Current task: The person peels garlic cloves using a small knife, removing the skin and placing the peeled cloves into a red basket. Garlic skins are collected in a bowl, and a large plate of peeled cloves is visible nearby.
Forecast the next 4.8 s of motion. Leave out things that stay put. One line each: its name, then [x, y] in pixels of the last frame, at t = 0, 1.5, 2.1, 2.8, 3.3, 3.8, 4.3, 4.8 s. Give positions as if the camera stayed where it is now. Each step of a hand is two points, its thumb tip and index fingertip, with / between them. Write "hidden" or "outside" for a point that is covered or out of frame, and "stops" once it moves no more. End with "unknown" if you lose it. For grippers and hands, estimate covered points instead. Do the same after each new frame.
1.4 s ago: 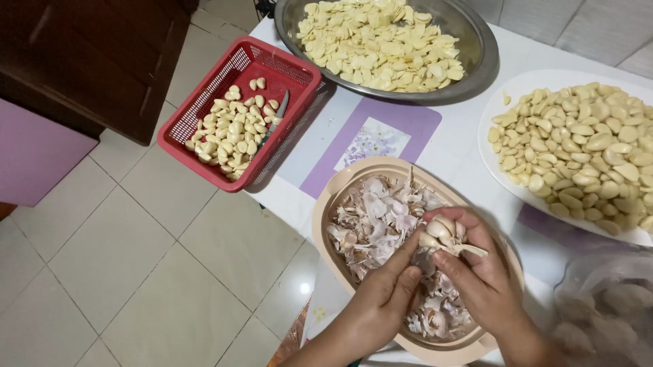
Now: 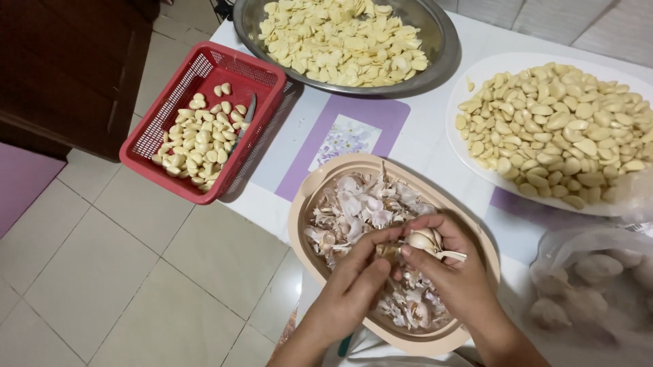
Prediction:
small green-handled knife: [375, 280] [365, 265] [362, 266] [352, 264] [352, 267] [360, 267] [381, 266] [379, 265]
partial garlic bulb: [426, 243] [505, 219] stops
garlic clove: hidden [391, 248] [388, 249] [386, 254] [382, 244] [398, 246] [405, 243] [403, 238]
garlic clove: hidden [398, 247] [395, 246] [404, 253] [410, 250] [423, 250] [438, 252] [435, 254]
left hand: [386, 261]/[401, 230] [386, 262]/[386, 257] [386, 261]/[377, 265] [380, 272]/[382, 247] [382, 259]/[380, 237] [391, 256]/[390, 246] [389, 269]/[392, 227] [389, 264]/[397, 235]
right hand: [406, 253]/[409, 229] [398, 266]/[387, 238] [397, 257]/[390, 236] [404, 271]/[409, 261] [407, 267]/[409, 231] [400, 261]/[396, 236] [412, 253]/[409, 227] [407, 252]/[407, 228]

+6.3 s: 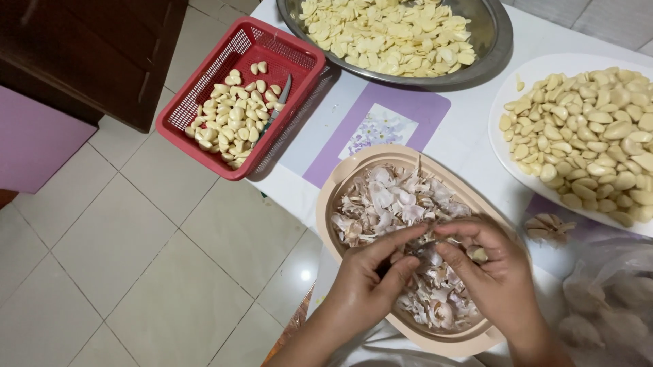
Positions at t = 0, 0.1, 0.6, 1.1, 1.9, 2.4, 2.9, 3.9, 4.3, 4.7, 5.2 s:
small green-handled knife: [390, 265] [392, 264] [391, 266] [397, 261] [396, 248] [375, 245] [419, 254] [416, 261] [396, 257] [409, 261] [407, 260]
garlic clove: [430, 236] [437, 240] [435, 244] [439, 237] [433, 233] [366, 148] [246, 72] stops
garlic clove: [477, 254] [480, 253] [485, 252] [481, 244] [476, 234] [458, 232] [437, 229] [442, 234] [440, 232] [440, 239] [444, 239]
left hand: [417, 266]/[425, 227] [415, 266]/[429, 231] [417, 262]/[432, 240] [414, 258]/[427, 237] [404, 253]/[414, 229] [383, 250]/[389, 226] [424, 264]/[427, 219] [422, 260]/[435, 232] [409, 253]/[411, 216] [421, 266]/[432, 233] [420, 261]/[433, 234]
right hand: [438, 253]/[441, 230] [443, 255]/[440, 232] [443, 255]/[439, 238] [449, 243]/[438, 222] [439, 245]/[430, 226] [351, 161]/[330, 138] [439, 250]/[439, 217] [439, 252]/[440, 216] [437, 248]/[435, 218] [441, 258]/[439, 229] [438, 253]/[441, 227]

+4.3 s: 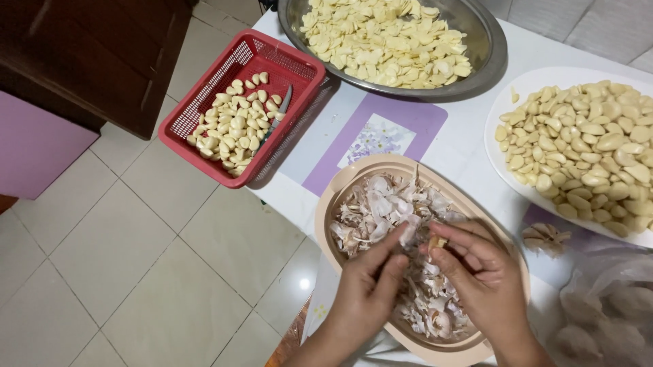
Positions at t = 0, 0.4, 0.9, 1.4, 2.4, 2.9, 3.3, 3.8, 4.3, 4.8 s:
small green-handled knife: [393, 267] [406, 271] [404, 270] [394, 294] [412, 276] [402, 292] [407, 284] [413, 274] [419, 265] [432, 272]
garlic clove: [437, 243] [436, 249] [440, 249] [436, 246] [443, 241] [439, 242] [447, 213] hidden hidden hidden
left hand: [406, 263]/[408, 226] [417, 276]/[428, 244] [417, 271]/[429, 244] [411, 257]/[426, 236] [421, 271]/[431, 236] [414, 263]/[431, 238] [387, 258]/[395, 230] [403, 275]/[424, 251] [414, 277]/[430, 244] [452, 275]/[452, 242]
right hand: [434, 259]/[432, 228] [438, 269]/[436, 240] [435, 263]/[437, 238] [438, 264]/[442, 238] [452, 251]/[452, 235] [441, 255]/[438, 232] [456, 222]/[450, 208] [392, 144]/[375, 107] [559, 256]/[554, 229] [534, 262]/[548, 218]

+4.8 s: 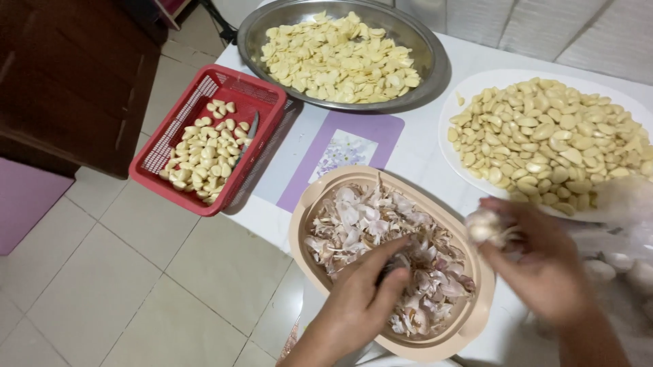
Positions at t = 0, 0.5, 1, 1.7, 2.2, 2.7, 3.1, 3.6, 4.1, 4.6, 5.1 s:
small green-handled knife: [388, 269] [373, 271] [359, 273] [358, 271] [366, 258] [347, 266] [351, 259] [360, 260] [368, 262] [370, 262] [370, 253]
partial garlic bulb: [492, 228] [394, 268] [402, 263] [498, 235] [492, 226] stops
garlic clove: hidden hidden [379, 264] [383, 254] [380, 262] [374, 243] [382, 247] [401, 239] [395, 238] [390, 243] [391, 238]
garlic clove: hidden hidden hidden [394, 252] [387, 262] [408, 252] [410, 252] hidden hidden hidden [412, 249]
left hand: [403, 269]/[404, 239] [389, 267]/[383, 246] [363, 242]/[380, 251] [393, 265]/[385, 249] [393, 267]/[385, 260] [376, 254]/[379, 235] [374, 258]/[380, 246] [375, 255]/[365, 227] [372, 269]/[382, 234] [371, 269]/[379, 244] [377, 258]/[381, 237]
right hand: [481, 248]/[485, 207] [392, 286]/[392, 251] [394, 267]/[391, 240] [491, 241]/[487, 226] [393, 266]/[386, 252] [418, 238]/[400, 235] [389, 266]/[386, 241] [411, 245]/[409, 233] [406, 248]/[401, 230] [405, 255]/[394, 234] [391, 252]/[394, 230]

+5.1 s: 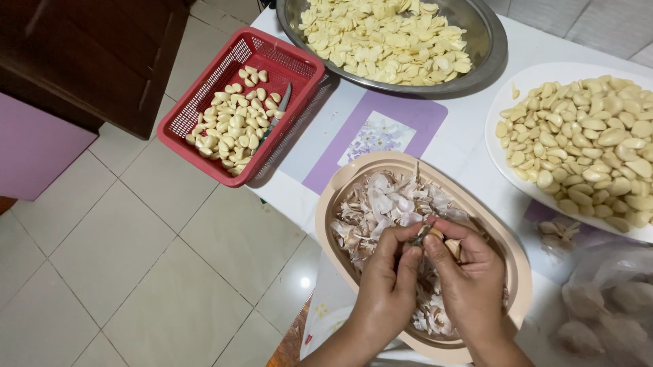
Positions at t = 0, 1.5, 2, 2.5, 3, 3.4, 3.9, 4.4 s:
small green-handled knife: [410, 248] [415, 254] [416, 254] [391, 244] [400, 246] [405, 255] [410, 259] [393, 283]
left hand: [417, 254]/[423, 231] [418, 263]/[426, 235] [417, 260]/[429, 238] [398, 240]/[404, 217] [398, 251]/[411, 229] [411, 263]/[416, 223] [410, 269]/[426, 231] [404, 259]/[423, 235]
right hand: [428, 247]/[433, 225] [436, 249]/[441, 228] [435, 249]/[437, 226] [443, 256]/[432, 232] [448, 245]/[439, 223] [433, 252]/[431, 223] [431, 253]/[433, 232] [448, 248]/[437, 228]

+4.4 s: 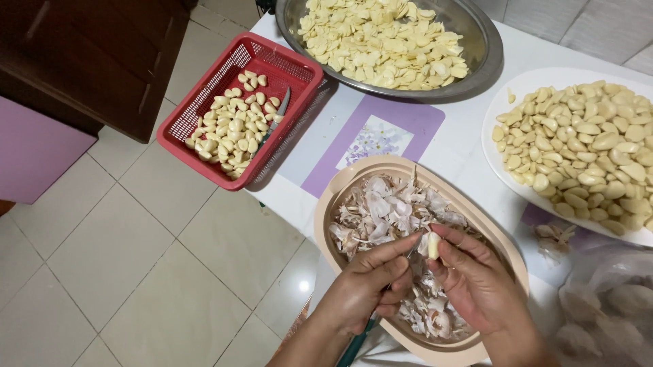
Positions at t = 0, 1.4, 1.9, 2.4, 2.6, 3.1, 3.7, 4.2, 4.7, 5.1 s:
small green-handled knife: [393, 283] [399, 274] [392, 284] [374, 272] [381, 259] [409, 262] [409, 259] [406, 273] [393, 272] [384, 251]
garlic clove: [433, 245] [427, 247] [429, 242] [451, 227] [449, 226] [442, 236] [445, 243] [440, 242] [434, 252] [434, 245]
left hand: [403, 259]/[422, 236] [406, 262]/[420, 237] [403, 256]/[417, 234] [385, 242]/[390, 211] [390, 248]/[400, 229] [422, 269]/[432, 233] [422, 261]/[431, 238] [420, 266]/[431, 233] [414, 268]/[424, 241] [382, 249]/[389, 224]
right hand: [448, 249]/[436, 229] [435, 253]/[429, 237] [435, 258]/[431, 231] [461, 234]/[458, 216] [460, 234]/[459, 218] [448, 248]/[445, 227] [442, 258]/[451, 241] [448, 254]/[444, 232] [437, 262]/[435, 228] [446, 257]/[430, 229]

